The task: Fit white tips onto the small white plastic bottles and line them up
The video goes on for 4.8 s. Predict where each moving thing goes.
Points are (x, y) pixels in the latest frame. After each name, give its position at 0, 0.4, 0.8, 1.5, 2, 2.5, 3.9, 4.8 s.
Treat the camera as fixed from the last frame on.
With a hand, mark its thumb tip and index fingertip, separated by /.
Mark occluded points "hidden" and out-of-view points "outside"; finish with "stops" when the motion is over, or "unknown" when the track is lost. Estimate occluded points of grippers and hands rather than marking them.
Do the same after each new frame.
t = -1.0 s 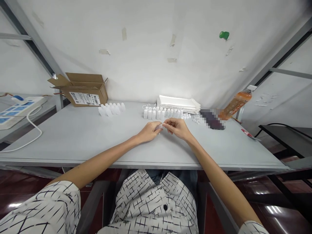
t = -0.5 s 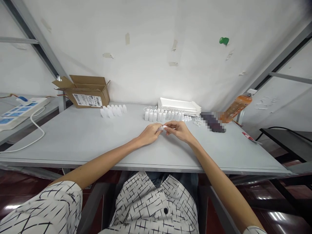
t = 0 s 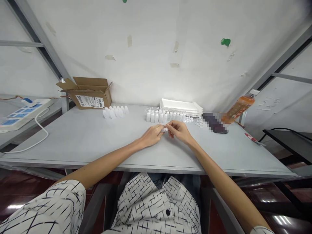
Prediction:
small white plastic bottle: (164, 130) (164, 129) (163, 129) (164, 124) (165, 125) (166, 125) (165, 125) (162, 123)
left hand: (163, 131)/(165, 132) (162, 132)/(165, 132) (161, 131)/(166, 131) (167, 126)/(168, 122) (167, 127)/(169, 126) (167, 127)/(171, 124) (167, 127)/(169, 124) (163, 124)/(164, 124)
right hand: (166, 125)/(167, 130) (166, 124)/(169, 135) (163, 129)/(164, 128) (168, 125)/(167, 123) (169, 125)/(167, 126) (170, 126)/(171, 128) (169, 124)/(172, 131) (178, 121)/(176, 124)

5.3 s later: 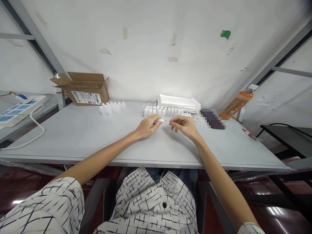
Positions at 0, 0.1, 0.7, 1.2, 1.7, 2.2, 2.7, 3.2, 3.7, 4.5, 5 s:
small white plastic bottle: (160, 121) (160, 121) (161, 122) (161, 122) (161, 123) (161, 124) (161, 128) (162, 128) (163, 123) stops
left hand: (162, 122)/(162, 122) (162, 122)/(162, 122) (163, 123)/(163, 123) (163, 123)/(162, 123) (163, 124)/(163, 124) (162, 126)/(162, 125) (162, 129)/(161, 129) (163, 129)/(162, 130) (164, 125)/(166, 123) (163, 129)/(166, 128) (163, 130)/(164, 127)
right hand: (170, 123)/(170, 123) (170, 123)/(170, 123) (168, 123)/(169, 123) (168, 123)/(168, 123) (167, 124)/(168, 125) (166, 126)/(168, 124) (166, 130)/(167, 127) (166, 130)/(167, 127) (169, 125)/(168, 123) (168, 121)/(169, 121) (166, 120)/(167, 121)

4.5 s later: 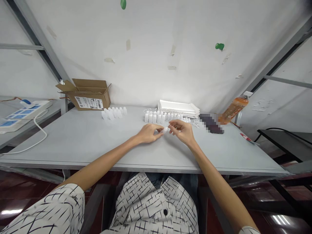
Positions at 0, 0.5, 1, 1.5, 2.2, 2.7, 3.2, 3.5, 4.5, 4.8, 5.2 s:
small white plastic bottle: (165, 130) (165, 128) (168, 119) (171, 119) (167, 119) stops
small white plastic bottle: hidden hidden hidden hidden hidden hidden hidden (118, 113) (131, 119) (129, 117) (132, 115)
thin white plastic tip: hidden hidden hidden hidden hidden hidden hidden hidden hidden (192, 124) (196, 116)
left hand: (163, 134)/(166, 133) (163, 134)/(164, 131) (158, 127)/(160, 128) (158, 130)/(159, 132) (159, 131)/(159, 134) (152, 116)/(152, 121) (121, 110)/(119, 108) (120, 112)/(120, 110) (135, 115)/(131, 117) (136, 118)/(131, 120) (139, 114)/(132, 119)
right hand: (169, 126)/(169, 126) (167, 124)/(167, 126) (170, 113)/(170, 115) (174, 114)/(172, 115) (170, 114)/(168, 115) (172, 113)/(169, 112) (177, 111)/(175, 110) (178, 111)/(175, 111) (199, 119)/(199, 121) (193, 124)/(194, 125) (195, 115)/(198, 117)

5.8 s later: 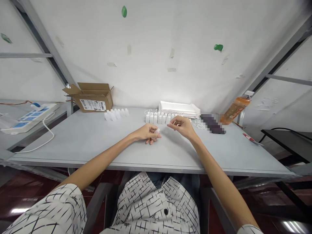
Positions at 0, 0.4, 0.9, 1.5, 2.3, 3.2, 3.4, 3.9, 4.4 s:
thin white plastic tip: (167, 125) (164, 129) stops
left hand: (163, 137)/(158, 137) (163, 135)/(160, 135) (164, 138)/(158, 140) (163, 133)/(158, 137) (164, 131)/(160, 134) (164, 131)/(162, 136) (164, 132)/(162, 136) (163, 130)/(159, 137) (160, 129)/(161, 135)
right hand: (167, 124)/(171, 125) (163, 129)/(165, 130) (163, 129)/(163, 130) (164, 128)/(160, 129) stops

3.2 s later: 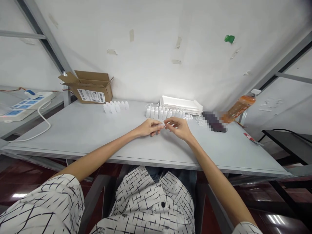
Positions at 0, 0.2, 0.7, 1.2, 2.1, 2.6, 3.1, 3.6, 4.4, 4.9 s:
left hand: (165, 127)/(163, 131) (165, 128)/(162, 132) (165, 125)/(160, 133) (161, 125)/(162, 130) (160, 126)/(165, 122) (159, 125)/(168, 121) (161, 124)/(164, 119) (161, 126)/(160, 131) (162, 127)/(162, 124) (162, 125)/(163, 122)

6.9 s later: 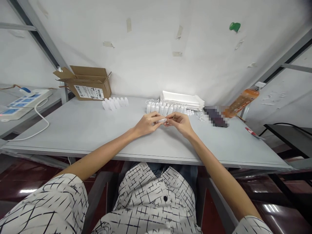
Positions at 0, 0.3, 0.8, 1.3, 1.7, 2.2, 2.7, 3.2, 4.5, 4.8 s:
thin white plastic tip: (166, 120) (166, 118) (165, 119) (166, 120) (168, 118) (164, 122) (161, 121) (159, 120) (162, 124) (160, 122)
white cone-shaped bottle tip: hidden hidden hidden hidden hidden hidden hidden hidden (169, 121) (163, 121)
left hand: (163, 122)/(166, 118) (164, 120)/(165, 120) (163, 122)/(165, 119) (162, 122)/(166, 119) (163, 120)/(162, 120) (166, 123)/(160, 122) (166, 122)/(154, 125) (164, 122)/(156, 127) (156, 126)/(155, 127) (155, 124)/(154, 125)
right hand: (166, 120)/(166, 119) (166, 120)/(165, 117) (165, 121)/(163, 120) (166, 118)/(165, 120) (168, 117)/(168, 120) (163, 124)/(163, 126) (163, 124)/(164, 126) (181, 112)/(181, 115) (169, 121)/(169, 122) (162, 123)/(161, 122)

